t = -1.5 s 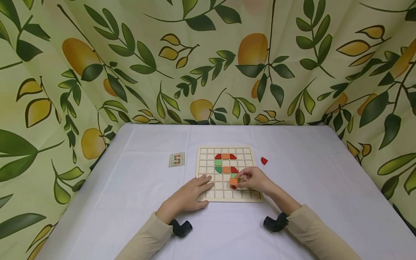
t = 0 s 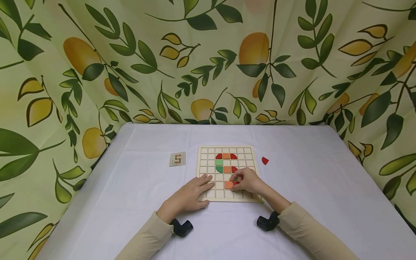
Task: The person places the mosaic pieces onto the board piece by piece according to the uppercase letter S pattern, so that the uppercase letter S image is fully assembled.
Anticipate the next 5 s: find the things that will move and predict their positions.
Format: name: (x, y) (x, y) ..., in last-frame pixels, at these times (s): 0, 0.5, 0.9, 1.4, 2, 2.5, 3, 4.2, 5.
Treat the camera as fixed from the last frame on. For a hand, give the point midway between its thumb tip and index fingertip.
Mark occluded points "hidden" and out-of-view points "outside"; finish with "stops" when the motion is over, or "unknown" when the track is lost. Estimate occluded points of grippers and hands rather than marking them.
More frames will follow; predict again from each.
right hand: (233, 188) (233, 187) (234, 186) (242, 180) (253, 172) (260, 167) (266, 163) stops

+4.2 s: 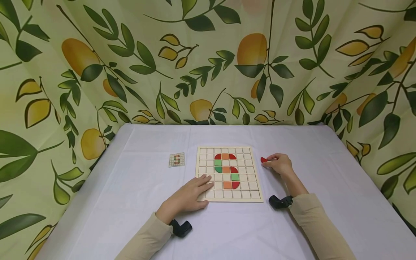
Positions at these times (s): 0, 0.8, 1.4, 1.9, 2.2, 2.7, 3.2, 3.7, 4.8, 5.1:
red quarter-circle mosaic tile: (263, 160) (262, 161) (257, 163) (253, 167) (249, 170) (242, 174) (236, 179) (231, 182) (223, 185) (221, 185)
right hand: (268, 164) (268, 164) (263, 166) (258, 169) (254, 172) (247, 176) (241, 181) (236, 186) (226, 188) (225, 188)

